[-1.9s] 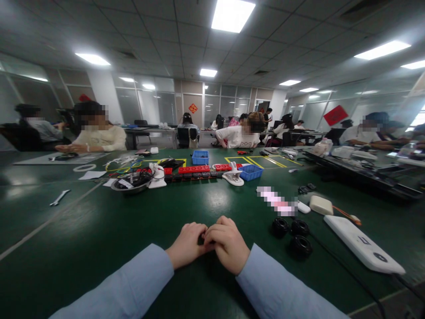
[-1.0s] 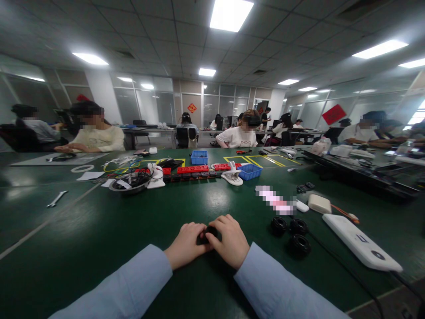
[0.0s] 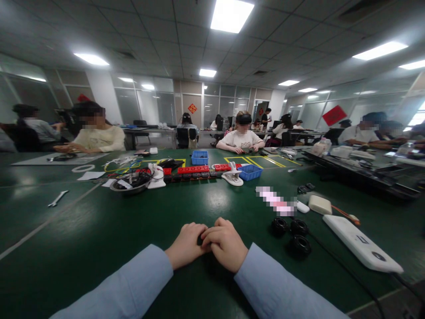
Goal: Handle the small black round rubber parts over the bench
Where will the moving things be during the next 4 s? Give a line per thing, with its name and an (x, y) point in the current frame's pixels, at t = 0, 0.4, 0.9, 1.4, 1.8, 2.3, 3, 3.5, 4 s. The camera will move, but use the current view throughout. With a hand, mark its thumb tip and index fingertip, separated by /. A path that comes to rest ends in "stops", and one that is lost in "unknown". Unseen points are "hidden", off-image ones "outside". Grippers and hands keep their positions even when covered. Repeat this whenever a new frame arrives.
black round rubber ring: (201, 240) (201, 239) (211, 236) (210, 237) (202, 240) (209, 238) (210, 237) (208, 238) (202, 242)
left hand: (209, 244)/(206, 242) (210, 246)/(205, 243) (211, 246)/(205, 241) (212, 248)/(206, 241) (214, 251)/(205, 243) (213, 252)/(206, 241) (210, 248)/(207, 243) stops
right hand: (214, 242)/(203, 251) (215, 244)/(205, 256) (207, 239)/(209, 224) (208, 242)/(205, 235) (214, 244)/(203, 252) (219, 235)/(209, 228) (206, 241)/(213, 234) (211, 242)/(210, 237) (209, 242)/(210, 256)

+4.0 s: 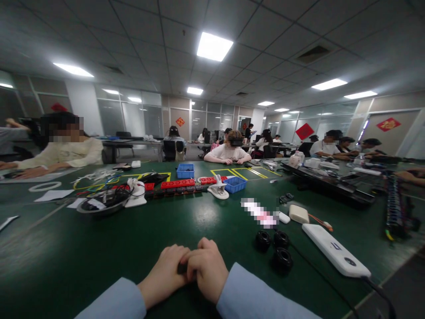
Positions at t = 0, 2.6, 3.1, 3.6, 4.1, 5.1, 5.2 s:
black round rubber ring: (183, 267) (198, 257) (197, 258) (197, 273) (199, 265) (195, 264) (194, 266)
left hand: (192, 274)/(189, 269) (196, 269)/(193, 255) (200, 268)/(197, 250) (191, 290)/(205, 271) (209, 274)/(188, 263) (195, 278)/(200, 260) (195, 277)/(200, 260)

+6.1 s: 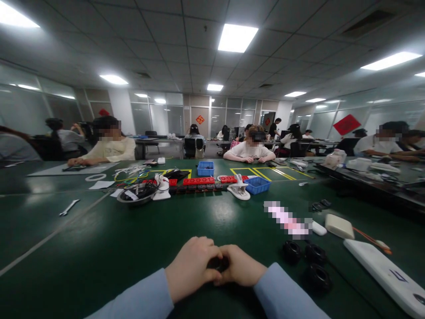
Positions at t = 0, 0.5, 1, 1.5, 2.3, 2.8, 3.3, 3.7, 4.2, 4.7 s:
black round rubber ring: (218, 264) (218, 264) (218, 268) (216, 266) (218, 269) (216, 264) (217, 262) (219, 274) (216, 267) (217, 262)
left hand: (221, 280)/(221, 262) (225, 262)/(216, 250) (211, 278)/(223, 264) (217, 277)/(211, 261) (211, 280)/(226, 267) (218, 281)/(212, 257) (227, 273)/(214, 246) (211, 285)/(227, 270) (215, 288)/(217, 264) (222, 277)/(218, 247)
right hand: (214, 287)/(209, 269) (214, 286)/(208, 266) (215, 294)/(209, 272) (213, 294)/(208, 267) (215, 295)/(205, 265) (208, 290)/(210, 264) (212, 287)/(210, 266) (217, 302)/(206, 275) (212, 298)/(209, 268) (211, 288)/(212, 265)

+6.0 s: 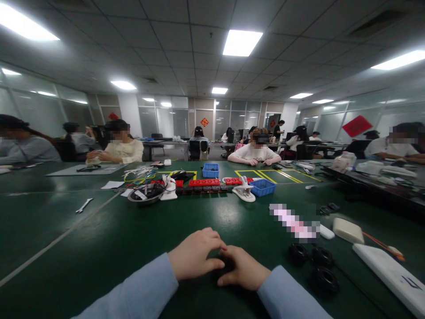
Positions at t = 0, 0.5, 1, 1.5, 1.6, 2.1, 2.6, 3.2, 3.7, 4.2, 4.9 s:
black round rubber ring: (226, 264) (224, 266) (223, 263) (224, 275) (225, 273) (224, 261) (224, 271) (223, 265) (223, 268) (222, 266) (224, 271)
left hand: (223, 267)/(227, 254) (222, 278)/(220, 259) (228, 269)/(227, 254) (221, 285)/(231, 273) (221, 285)/(228, 270) (227, 266)/(217, 255) (218, 282)/(230, 269) (230, 269)/(219, 252) (219, 276)/(227, 264) (227, 277)/(215, 261) (218, 275)/(227, 266)
right hand: (220, 289)/(216, 266) (219, 291)/(213, 265) (219, 289)/(216, 269) (223, 302)/(214, 276) (222, 301)/(215, 277) (217, 285)/(215, 266) (221, 299)/(218, 281) (217, 290)/(220, 268) (218, 293)/(215, 269) (217, 291)/(216, 267) (217, 294)/(213, 272)

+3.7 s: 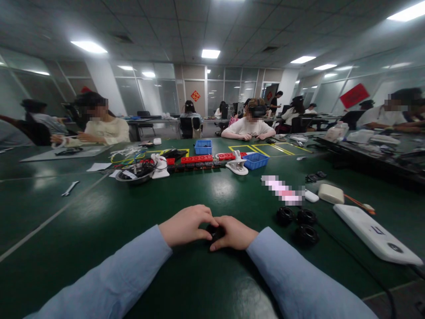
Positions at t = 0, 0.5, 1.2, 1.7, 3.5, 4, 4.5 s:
white earbud charging case: (311, 196) (311, 196) (311, 196) (311, 196) hidden hidden outside
left hand: (211, 240)/(218, 229) (219, 240)/(208, 228) (210, 239)/(218, 231) (219, 235)/(209, 231) unknown

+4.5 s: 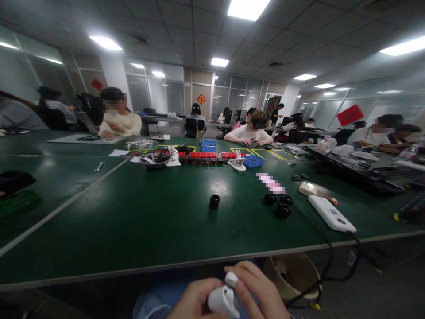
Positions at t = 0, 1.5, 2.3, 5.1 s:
white earbud charging case: (223, 299) (230, 266) (231, 251) (233, 232)
left hand: outside/(231, 308) (227, 270)/(241, 262) (235, 252)/(239, 244) (236, 226)/(235, 227)
right hand: (235, 285)/(221, 270) (240, 224)/(244, 229) (228, 263)/(224, 263) unknown

